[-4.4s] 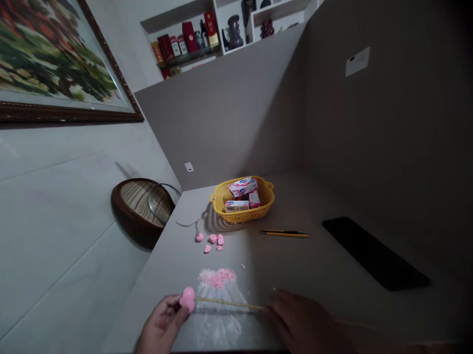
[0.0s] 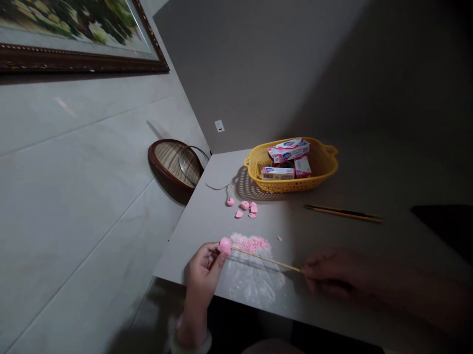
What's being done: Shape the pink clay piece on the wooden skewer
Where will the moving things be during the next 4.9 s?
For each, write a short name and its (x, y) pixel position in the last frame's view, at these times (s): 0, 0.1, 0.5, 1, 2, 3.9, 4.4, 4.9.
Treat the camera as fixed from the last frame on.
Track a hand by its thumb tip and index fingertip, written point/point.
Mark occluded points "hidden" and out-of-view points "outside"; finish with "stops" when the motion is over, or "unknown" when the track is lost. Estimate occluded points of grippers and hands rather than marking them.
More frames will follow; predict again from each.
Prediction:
pink clay ball: (225, 246) (225, 245) (225, 247) (225, 246) (227, 249) (226, 252) (227, 257) (218, 249)
long wooden skewer: hidden (293, 253) (297, 277) (295, 269) (290, 254) hidden hidden (296, 250)
left hand: (225, 251)/(223, 250) (226, 250)/(222, 249) (224, 253)/(222, 251) (226, 252)/(222, 244) (228, 253)/(224, 244) (228, 260)/(224, 246) (228, 262)/(226, 247) (220, 253)/(214, 243)

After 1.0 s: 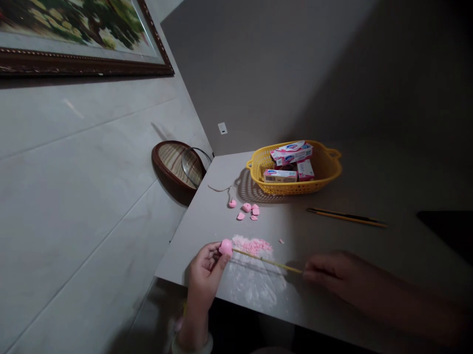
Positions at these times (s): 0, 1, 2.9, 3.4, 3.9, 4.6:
pink clay ball: (226, 248) (228, 251) (227, 254) (228, 259) (220, 250) (222, 248)
long wooden skewer: (297, 272) (292, 257) hidden hidden (298, 253) (293, 257)
left hand: (228, 253)/(224, 246) (229, 255)/(225, 246) (229, 262)/(225, 248) (229, 264)/(227, 249) (221, 255)/(215, 245) (222, 251)/(222, 249)

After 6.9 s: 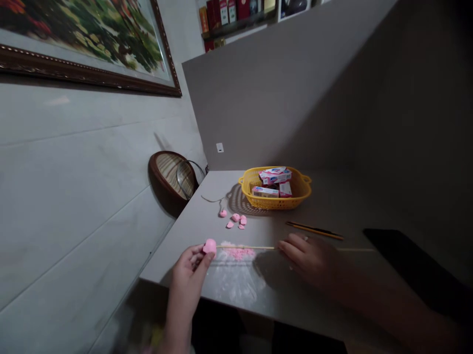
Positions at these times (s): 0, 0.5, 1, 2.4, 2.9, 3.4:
pink clay ball: (210, 247) (215, 254) (220, 251) (220, 250) (216, 250) (211, 252)
long wooden skewer: (273, 248) (274, 256) (273, 268) (276, 255) (273, 251) (261, 264)
left hand: (213, 251)/(208, 249) (218, 259)/(212, 258) (222, 256)/(217, 255) (224, 255)/(219, 254) (219, 253)/(215, 253) (211, 258)/(209, 256)
right hand: (287, 258)/(280, 260) (281, 259)/(279, 266) (275, 267)/(284, 282) (288, 263)/(284, 270) (278, 256)/(274, 259) (260, 262)/(271, 278)

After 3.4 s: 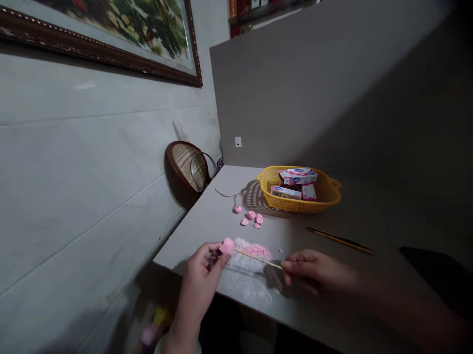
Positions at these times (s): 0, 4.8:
left hand: (228, 253)/(224, 250) (237, 250)/(230, 248)
right hand: (279, 265)/(289, 283) (288, 267)/(287, 272)

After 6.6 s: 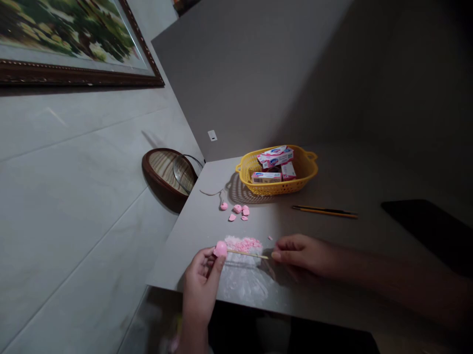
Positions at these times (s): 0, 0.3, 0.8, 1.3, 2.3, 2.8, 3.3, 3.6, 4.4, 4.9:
pink clay ball: (221, 250) (229, 250) (231, 250) (228, 251) (219, 253) (202, 250) (213, 240) (220, 240) stops
long wooden skewer: (267, 258) (269, 253) (270, 251) (264, 253) (291, 253) (279, 245) (289, 247) (271, 246) (284, 237) (284, 248)
left hand: (224, 254)/(220, 253) (232, 256)/(227, 254) (234, 257)/(228, 255) (229, 257)/(224, 255) (221, 261)/(218, 257) (201, 256)/(202, 252) (213, 245)/(212, 241) (220, 243)/(220, 241) (224, 247)/(220, 245) (223, 246)/(217, 242)
right hand: (269, 259)/(281, 271) (273, 258)/(276, 262) (277, 254)/(285, 266) (274, 256)/(266, 255) (260, 229)/(274, 239) unknown

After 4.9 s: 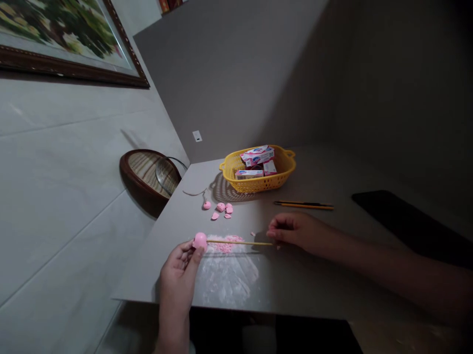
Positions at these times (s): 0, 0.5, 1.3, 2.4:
pink clay ball: (200, 241) (198, 239) (183, 239) (208, 243)
long wooden skewer: (266, 244) (270, 240) (259, 216) (271, 250)
left hand: (203, 245)/(197, 242) (202, 244)/(195, 241) (183, 242)/(182, 239) (209, 250)/(205, 248)
right hand: (260, 232)/(274, 239) (294, 216)/(311, 225) unknown

